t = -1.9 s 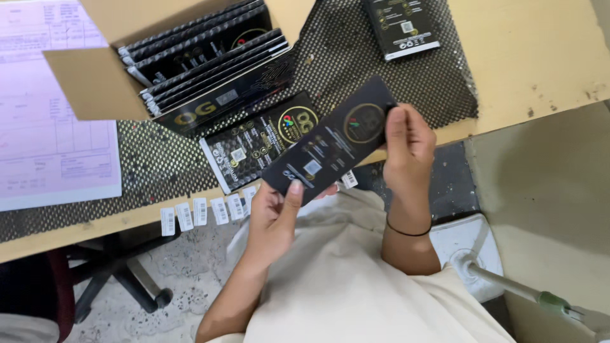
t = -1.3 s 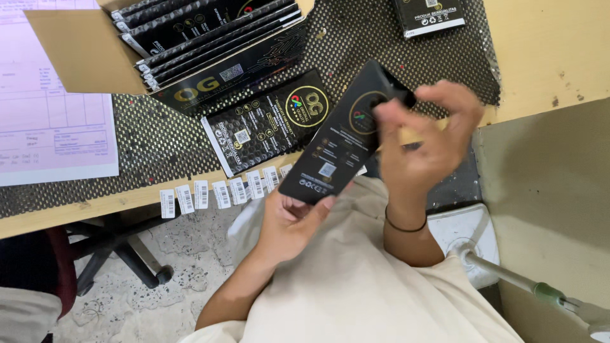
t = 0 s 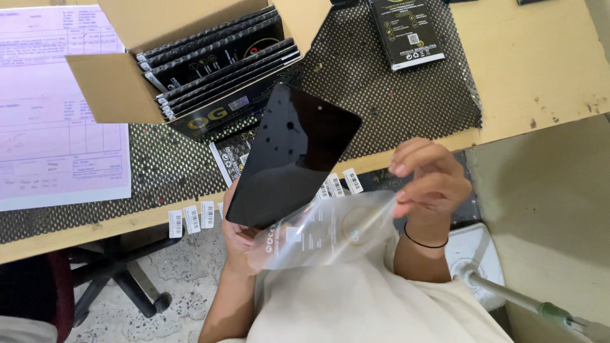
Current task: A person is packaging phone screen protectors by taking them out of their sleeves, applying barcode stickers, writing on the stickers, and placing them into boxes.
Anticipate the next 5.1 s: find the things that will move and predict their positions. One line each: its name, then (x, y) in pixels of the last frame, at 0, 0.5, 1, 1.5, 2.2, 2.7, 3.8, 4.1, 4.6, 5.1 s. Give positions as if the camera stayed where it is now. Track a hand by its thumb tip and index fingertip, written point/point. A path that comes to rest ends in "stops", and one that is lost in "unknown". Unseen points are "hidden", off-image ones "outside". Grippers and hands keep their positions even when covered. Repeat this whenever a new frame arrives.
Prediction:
phone display panel with orange flex cable: (291, 157) (335, 173) (344, 185) (348, 175) (338, 138) (340, 142) (340, 155) (343, 168) (398, 216) (311, 162)
clear printed protective film: (324, 232) (346, 167) (346, 169) (352, 182) (362, 180) (361, 162) (340, 155) (343, 168) (398, 216) hidden
left hand: (298, 215)/(262, 157) (301, 202)/(309, 171) (285, 182)/(303, 176) (292, 174)/(324, 178) (319, 211)/(304, 155) (324, 211)/(317, 163) (317, 211)/(320, 171) (312, 220)/(315, 186) (324, 228)/(348, 199) (284, 199)/(299, 188)
right hand: (389, 216)/(398, 202) (412, 141)/(423, 158) (416, 132)/(427, 150) (433, 148)/(441, 166) (449, 166)/(444, 168) (444, 138)/(443, 148) (366, 142)/(360, 142) (453, 144)/(418, 104) (441, 216)/(434, 196) (338, 202)/(343, 195)

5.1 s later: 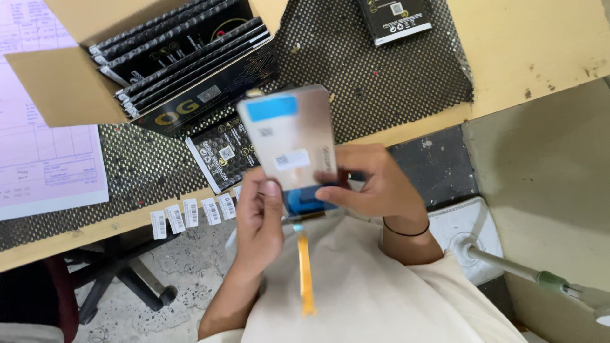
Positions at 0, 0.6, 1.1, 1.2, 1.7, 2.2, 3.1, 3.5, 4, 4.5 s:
phone display panel with orange flex cable: (291, 152) (299, 104) (290, 111) (289, 109) (326, 77) (324, 51) (329, 60) (295, 130) (287, 173) (294, 140)
left hand: (267, 193)/(282, 181) (304, 213)/(318, 206) (306, 215)/(310, 200) (308, 214)/(306, 198) (296, 210)/(309, 195) (308, 238)/(314, 232) (326, 263)/(326, 245) (324, 220)/(326, 240) (319, 251)/(296, 221) (254, 248)/(230, 156)
right hand: (320, 193)/(326, 185) (322, 150)/(316, 141) (314, 154)/(310, 151) (311, 155)/(308, 153) (342, 109)/(337, 107) (342, 77)/(332, 65) (350, 90)/(340, 84) (325, 156)/(325, 172) (316, 172)/(346, 194) (321, 184)/(310, 187)

